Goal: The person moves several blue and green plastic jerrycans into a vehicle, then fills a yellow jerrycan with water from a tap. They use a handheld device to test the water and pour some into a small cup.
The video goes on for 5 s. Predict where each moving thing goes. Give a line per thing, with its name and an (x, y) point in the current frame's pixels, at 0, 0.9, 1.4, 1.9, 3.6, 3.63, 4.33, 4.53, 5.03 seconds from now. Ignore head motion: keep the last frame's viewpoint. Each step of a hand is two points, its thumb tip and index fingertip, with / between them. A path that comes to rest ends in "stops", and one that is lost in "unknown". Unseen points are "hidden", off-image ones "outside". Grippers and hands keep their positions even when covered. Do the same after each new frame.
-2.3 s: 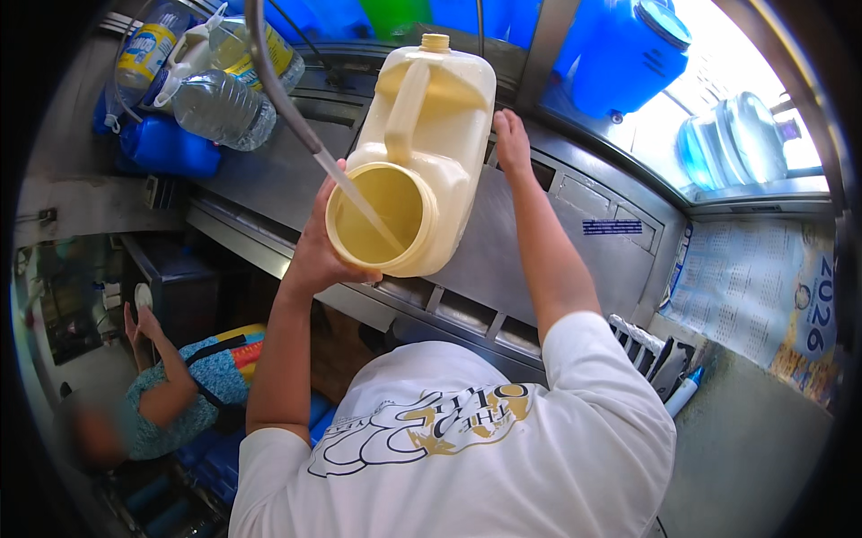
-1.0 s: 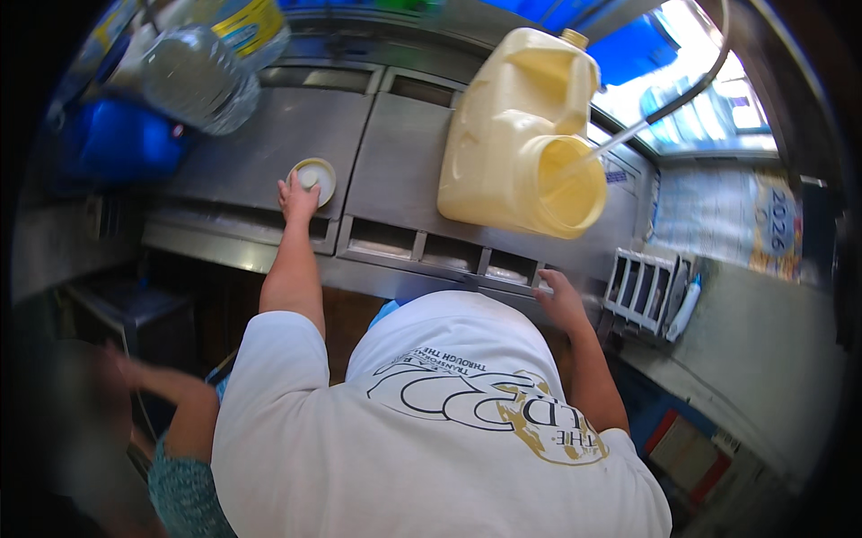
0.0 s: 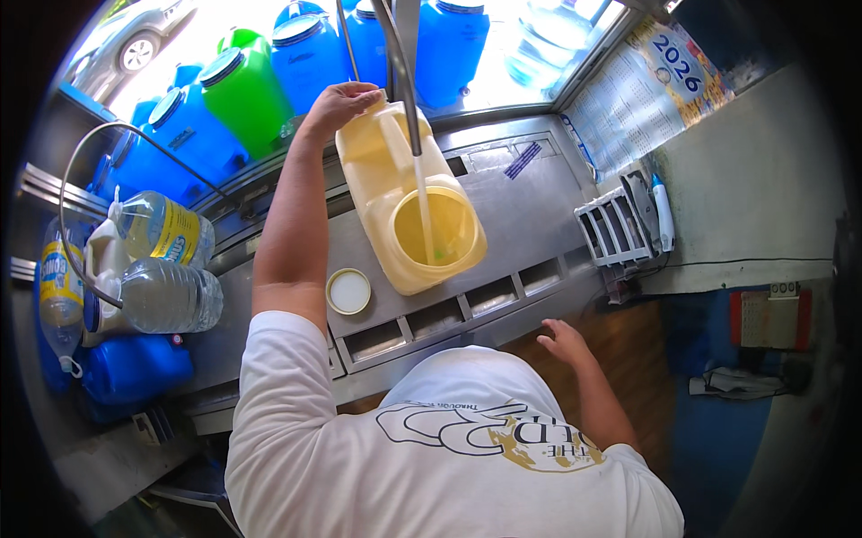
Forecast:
purple plastic seal: hidden hidden hidden hidden hidden hidden (654, 284) (656, 302) (599, 314)
left hand: (379, 92)/(377, 91) (298, 131)/(297, 125) (397, 412)/(394, 417) (417, 371)/(401, 365) (535, 324)/(523, 304) (539, 321)/(527, 301) (594, 318)/(589, 299) (641, 320)/(648, 302) (590, 317)/(588, 310)
right hand: (540, 339)/(545, 323) (565, 351)/(569, 342) (640, 265)/(634, 264) (638, 261)/(633, 259) (642, 270)/(642, 267) (639, 270)/(640, 267) (656, 287)/(652, 283) (665, 309)/(656, 302) (644, 297)/(637, 293)

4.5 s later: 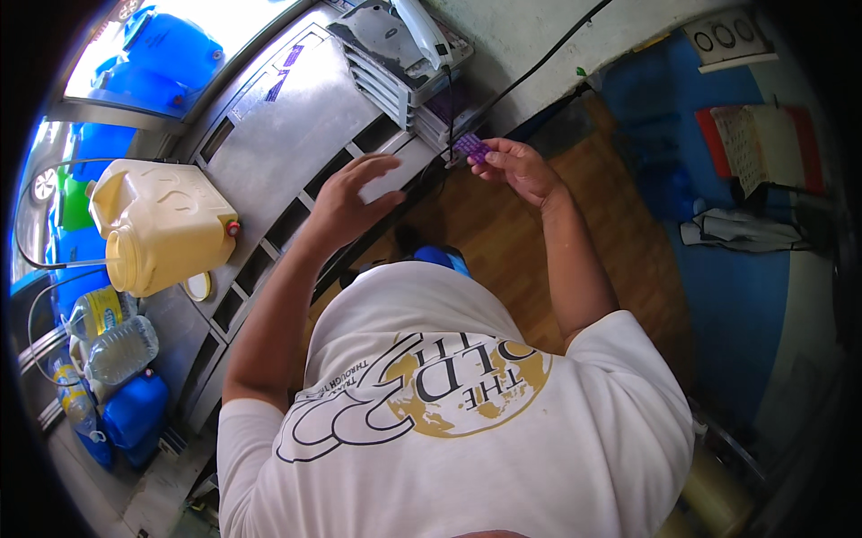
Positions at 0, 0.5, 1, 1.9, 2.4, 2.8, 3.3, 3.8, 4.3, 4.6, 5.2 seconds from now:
purple plastic seal: (471, 148) (346, 210) (290, 363) (110, 283) (83, 186) (87, 195) (93, 186) (94, 188) (94, 187) hidden hidden
purple plastic seal: hidden hidden hidden hidden (490, 195) (463, 190) (443, 193) (334, 189) (278, 199) (276, 230) (267, 219)
left hand: (395, 197)/(397, 164) (348, 216)/(345, 208) (293, 361)/(293, 360) (116, 280)/(116, 284) (93, 183)/(94, 183) (90, 183)/(98, 182) (100, 180)/(101, 171) (91, 192)/(91, 184) (248, 289)/(247, 285) (259, 229)/(270, 224) (257, 226)/(262, 226)
right hand: (488, 153)/(475, 147) (479, 144)/(471, 142) (460, 117)/(461, 106) (482, 113)/(493, 105) (488, 200)/(495, 203) (459, 197)/(468, 197) (441, 200)/(448, 197) (328, 195)/(329, 187) (280, 197)/(279, 200) (274, 216)/(264, 220) (269, 218)/(274, 211)

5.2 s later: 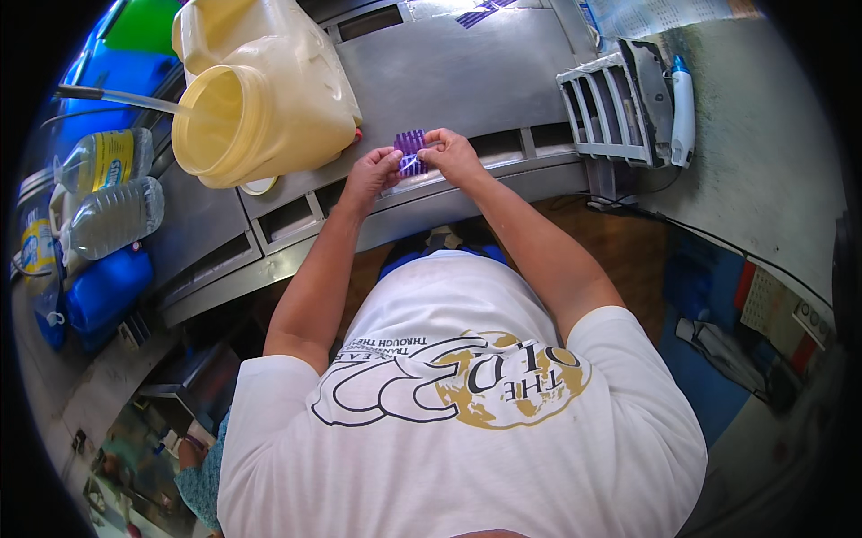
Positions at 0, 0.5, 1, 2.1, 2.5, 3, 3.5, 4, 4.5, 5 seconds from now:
purple plastic seal: (411, 152) (375, 150) (358, 134) (354, 140) stops
white and blue heat gun: (683, 113) (683, 113) (683, 113) (656, 105) (432, 158) (411, 145) (403, 150) (405, 152) (407, 136) (407, 138)
left hand: (396, 154)/(398, 156) (367, 162)/(371, 165) (360, 158)/(357, 157) (336, 141)/(354, 142) (336, 140)/(354, 139) stops
right hand: (417, 154)/(421, 148) (382, 140)/(383, 141) (358, 154)/(354, 148) (655, 144)/(640, 128) (459, 170)/(445, 160) (427, 167)/(420, 147) (424, 176)/(417, 156) (428, 178)/(420, 156) (433, 154)/(421, 138) (430, 148)/(419, 137)

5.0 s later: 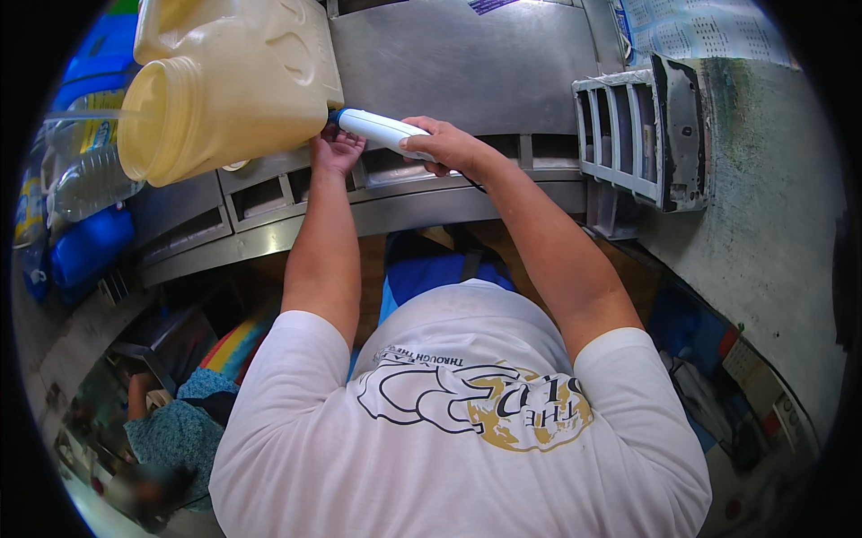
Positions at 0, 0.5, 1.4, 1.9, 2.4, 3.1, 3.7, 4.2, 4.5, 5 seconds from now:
white and blue heat gun: (382, 132) (388, 151) (337, 180) (360, 156) (390, 119) (429, 82) outside hidden hidden hidden
left hand: (314, 120)/(333, 118) (316, 116)/(333, 118) (271, 209)/(279, 206) (251, 207)/(256, 202) (223, 185)/(226, 177) (129, 43)/(130, 34) unknown
right hand: (406, 147)/(400, 130) (409, 169)/(404, 153) (342, 218)/(364, 182) (375, 182)/(390, 146) (418, 124)/(410, 110) (471, 87)/(455, 82) unknown

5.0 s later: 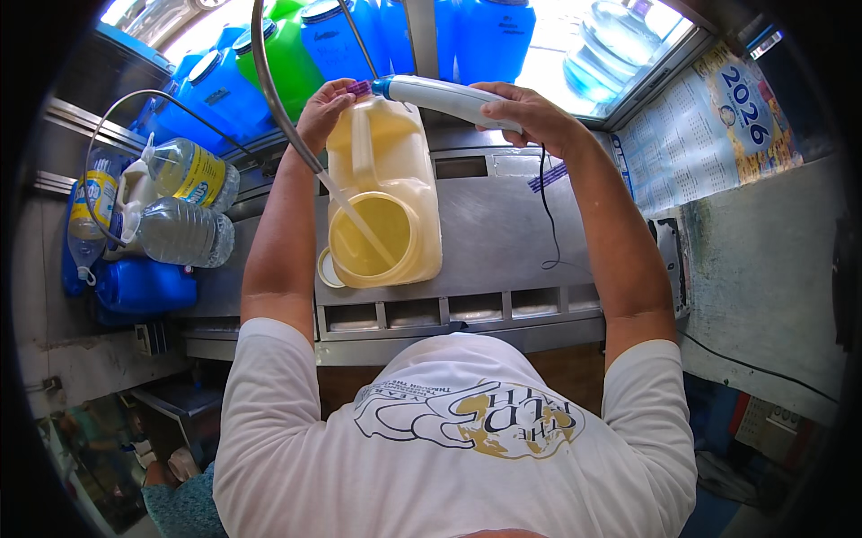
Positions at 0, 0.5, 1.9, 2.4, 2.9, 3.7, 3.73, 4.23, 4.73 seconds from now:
white and blue heat gun: (447, 100) (446, 97) (442, 91) (439, 85) (434, 89) (490, 129) (506, 138) (710, 312) (695, 294)
left hand: (355, 92)/(356, 81) (349, 93)/(345, 74) (353, 98)/(345, 76) (354, 97)/(349, 74) (342, 78)/(352, 80) (329, 81)/(339, 71) (328, 81)/(340, 72) (331, 73)/(345, 69) (345, 79)/(354, 74)
right hand: (483, 110)/(472, 90) (475, 108)/(471, 90) (467, 98)/(465, 80) (465, 92)/(465, 74) (462, 102)/(457, 79) (524, 159)/(508, 133) (542, 176)/(523, 145) (697, 334)/(704, 312) (695, 312)/(694, 297)

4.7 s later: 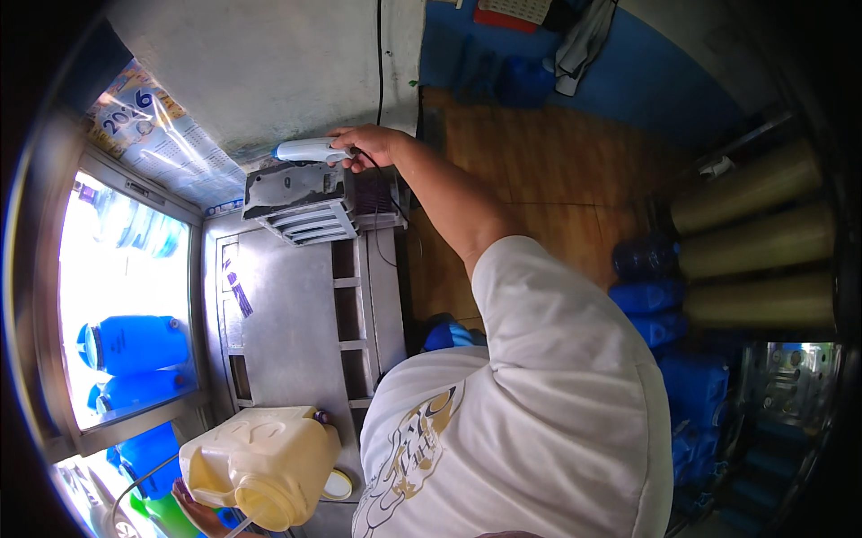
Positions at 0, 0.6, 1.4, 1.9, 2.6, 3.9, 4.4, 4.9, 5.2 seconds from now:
left hand: (179, 483)/(175, 473) (180, 484)/(177, 475) (179, 483)/(176, 474) (175, 485)/(174, 475) (174, 465)/(186, 474) (357, 314)/(340, 318) (347, 179)/(301, 177) (345, 176)/(308, 186) (338, 176)/(306, 186)
right hand: (332, 145)/(324, 141) (333, 163)/(337, 140) (409, 238)/(410, 210) (414, 262)/(411, 236) (440, 284)/(437, 261) (499, 211)/(496, 203) (526, 224)/(525, 217) (526, 190)/(525, 186) (517, 110)/(519, 108)

